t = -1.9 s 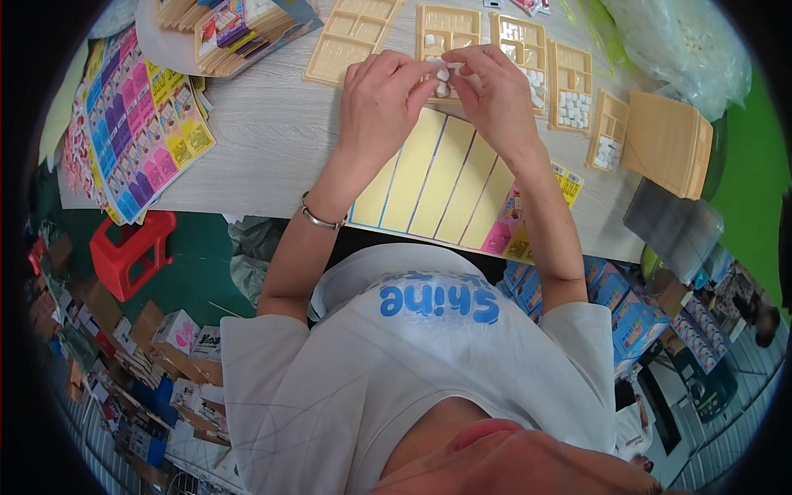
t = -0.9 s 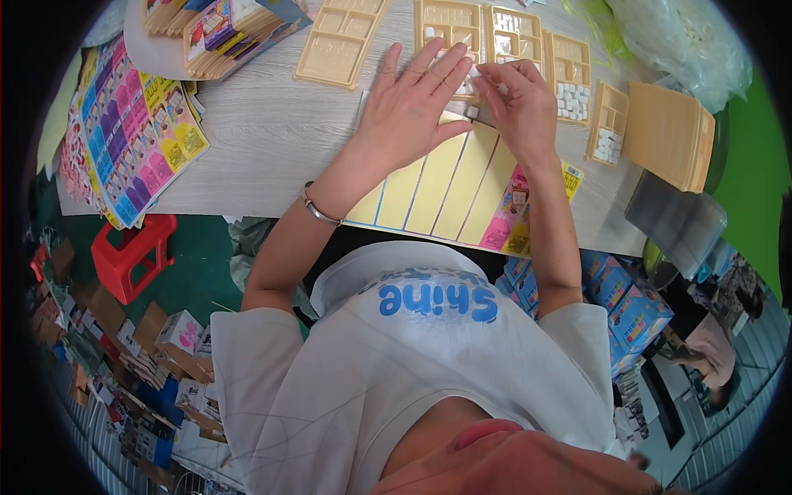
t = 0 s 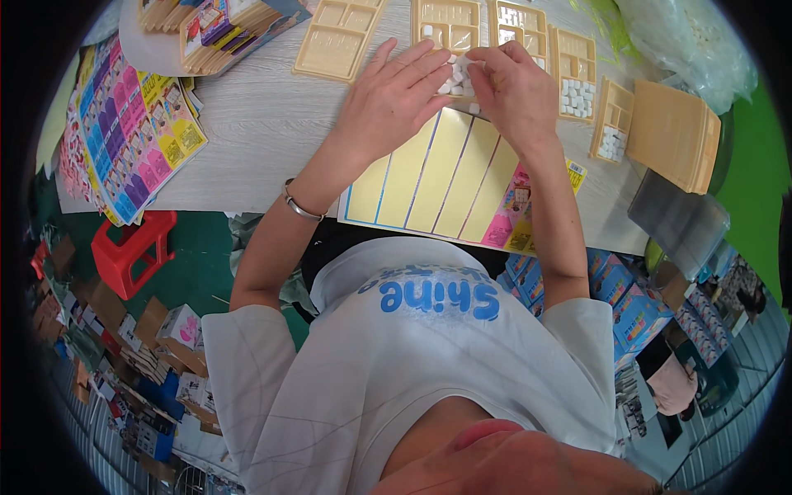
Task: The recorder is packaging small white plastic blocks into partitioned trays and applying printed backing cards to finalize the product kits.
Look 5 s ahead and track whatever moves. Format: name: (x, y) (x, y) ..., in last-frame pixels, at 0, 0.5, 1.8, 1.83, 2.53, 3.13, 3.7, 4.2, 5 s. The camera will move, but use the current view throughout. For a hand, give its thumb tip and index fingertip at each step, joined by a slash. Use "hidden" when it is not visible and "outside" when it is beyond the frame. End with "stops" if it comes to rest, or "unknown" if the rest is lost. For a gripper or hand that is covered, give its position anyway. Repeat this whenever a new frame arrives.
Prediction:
beige partitioned tray: (339, 31) (339, 31) (339, 31) (339, 31) (339, 31) (339, 31) (342, 27) (348, 28) (365, 29)
left hand: (444, 99)/(450, 68) (437, 100)/(450, 65) (443, 111)/(461, 52) (443, 111)/(461, 54) (457, 128)/(464, 59) (457, 127)/(470, 65) (353, 73)/(356, 47) (365, 78)/(369, 66) (365, 71)/(355, 48)
right hand: (474, 66)/(474, 55) (476, 69)/(480, 57) (477, 77)/(482, 74) (472, 77)/(479, 75) (474, 63)/(470, 51) (483, 105)/(487, 100) (427, 35)/(443, 31) (666, 21)/outside (685, 28)/(690, 37)

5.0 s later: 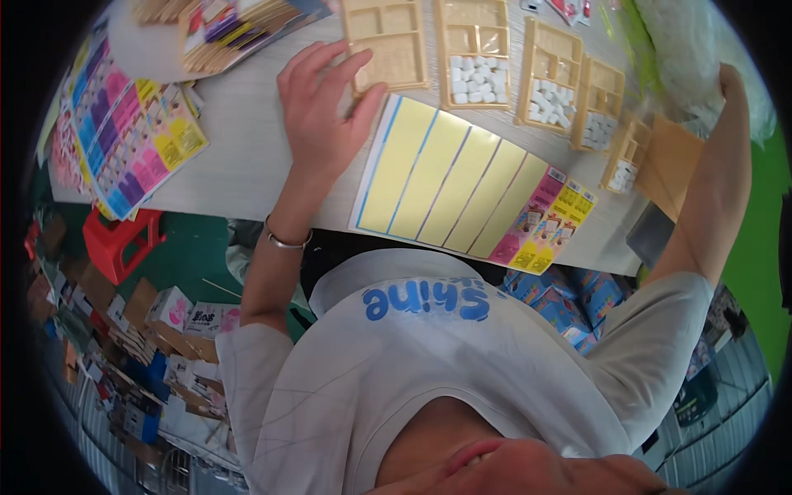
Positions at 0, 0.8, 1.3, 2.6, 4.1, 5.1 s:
beige partitioned tray: (385, 40) (387, 21) (392, 27) (389, 21) (393, 28) (393, 28)
handful of white blocks: hidden (392, 53) (386, 61) (387, 49) (400, 51) (407, 66)
left hand: (379, 84)/(371, 60) (387, 85)/(370, 70) (390, 85)/(364, 50) (377, 54)/(373, 44) (402, 108)/(403, 52) (421, 112)/(407, 38)
right hand: (704, 56)/(708, 64) (392, 59)/(386, 28) (394, 48)/(402, 16) (432, 27)/(425, 16) outside (416, 46)/(421, 29)

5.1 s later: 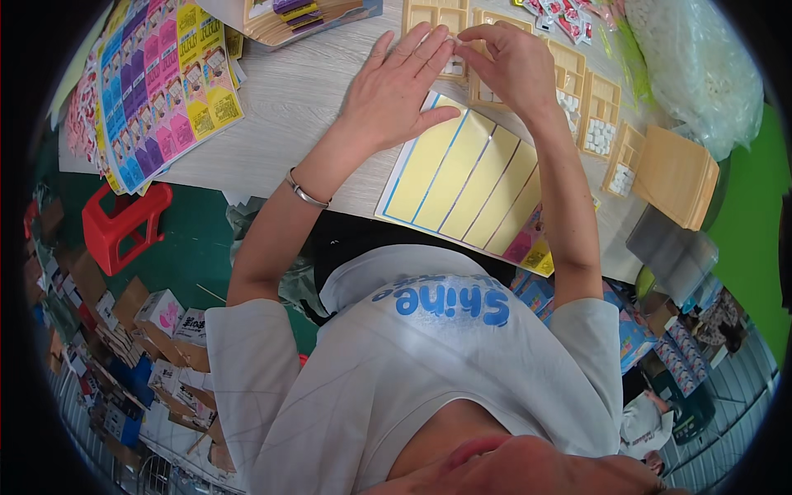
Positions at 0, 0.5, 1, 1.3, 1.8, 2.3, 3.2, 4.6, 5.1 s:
beige partitioned tray: (600, 115) (600, 115) (600, 115) (600, 115) (600, 115) (600, 115) (590, 111) (586, 133) (586, 133)
handful of white blocks: (450, 64) (467, 73) stops
left hand: (455, 108)/(451, 42) (464, 88)/(472, 31) (451, 99)/(426, 18) (453, 90)/(437, 22) (445, 99)/(465, 39) (496, 218)/(521, 166) (596, 177)/(613, 116) (452, 79)/(445, 32) (450, 76)/(438, 31)
right hand: (456, 50)/(461, 37) (543, 34)/(544, 31) (743, 92)/(731, 76) (699, 28)/(696, 30) (697, 278)/(705, 269) (684, 263)/(681, 263) (628, 81)/(627, 68) (603, 36)/(603, 32) (610, 24)/(612, 22)

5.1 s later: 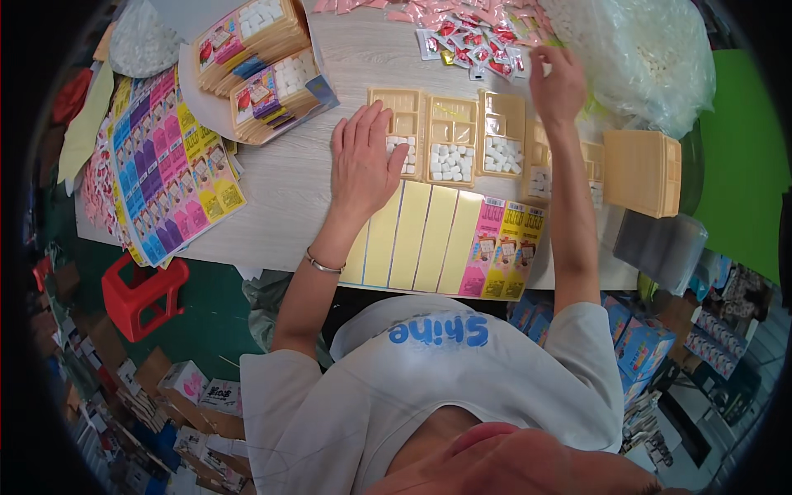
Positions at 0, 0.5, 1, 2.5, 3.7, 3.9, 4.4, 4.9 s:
small green plastic fork: hidden (568, 86) (539, 103) hidden hidden hidden (497, 114) (497, 114)
small green plastic fork: hidden hidden hidden hidden hidden hidden (581, 108) (547, 135)
left hand: (405, 148)/(387, 111) (406, 151)/(392, 108) (483, 151)/(478, 105) (529, 162)/(525, 114) (533, 169)/(521, 114) (520, 166)/(509, 115) (545, 172)/(542, 142) (539, 172)/(536, 141)
right hand: (534, 52)/(536, 49) (566, 88)/(569, 89) (541, 101)/(543, 101) (587, 292)/(582, 284) (572, 122)/(573, 120) (554, 132)/(555, 129) (578, 111)/(581, 109) (553, 136)/(554, 139)

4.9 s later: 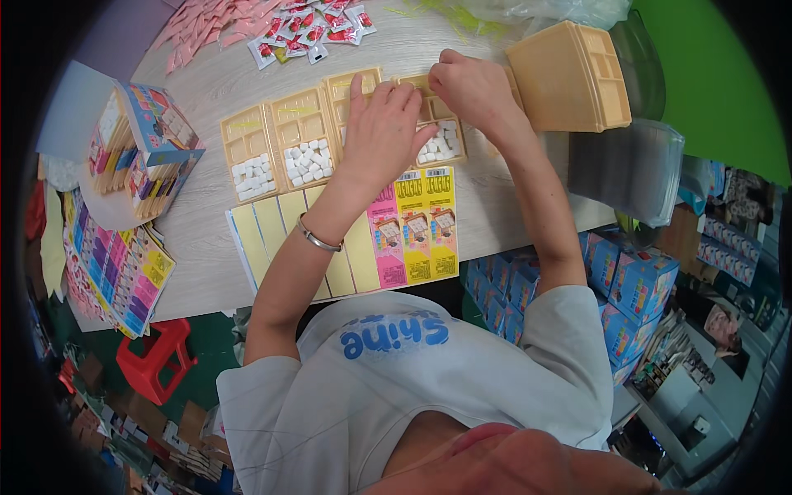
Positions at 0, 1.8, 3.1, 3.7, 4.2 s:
pink sachet: hidden hidden (347, 65) (345, 85) (345, 85)
pink sachet: hidden hidden (259, 15) (305, 105) (288, 109)
pink sachet: hidden hidden hidden outside (315, 126)
left hand: (431, 127)/(416, 93) (434, 137)/(413, 101) (272, 20)/(259, 22) (301, 112)/(300, 104) (309, 130)/(314, 125)
right hand: (440, 80)/(444, 82) (499, 81)/(502, 79) (357, 59)/(358, 54) outside (319, 133)/(319, 120)

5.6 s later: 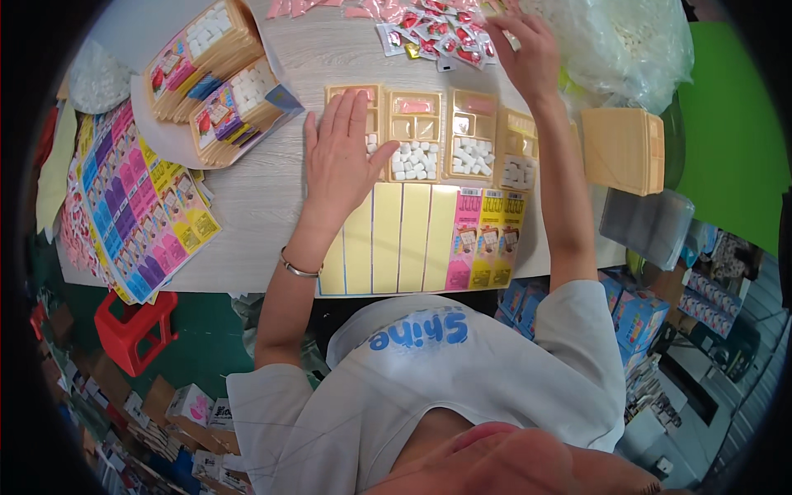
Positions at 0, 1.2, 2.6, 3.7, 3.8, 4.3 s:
pink sachet: (493, 21) hidden (503, 120) hidden hidden hidden
pink sachet: hidden (532, 15) hidden (586, 139) stops
strawberry-print sachet: hidden hidden (457, 17) (522, 124) stops
strawberry-print sachet: hidden hidden (403, 23) (484, 152) (501, 159) (557, 131)
left hand: (393, 145)/(363, 96) (516, 170)/(514, 123) (404, 32)/(396, 21) (486, 164)/(485, 152) (491, 162)/(490, 151) (425, 53)/(420, 31)
right hand: (487, 28)/(490, 19) (518, 8)/(521, 7) (462, 10)/(457, 2) (498, 159)/(493, 151) (509, 156)/(505, 148) (562, 131)/(565, 130)

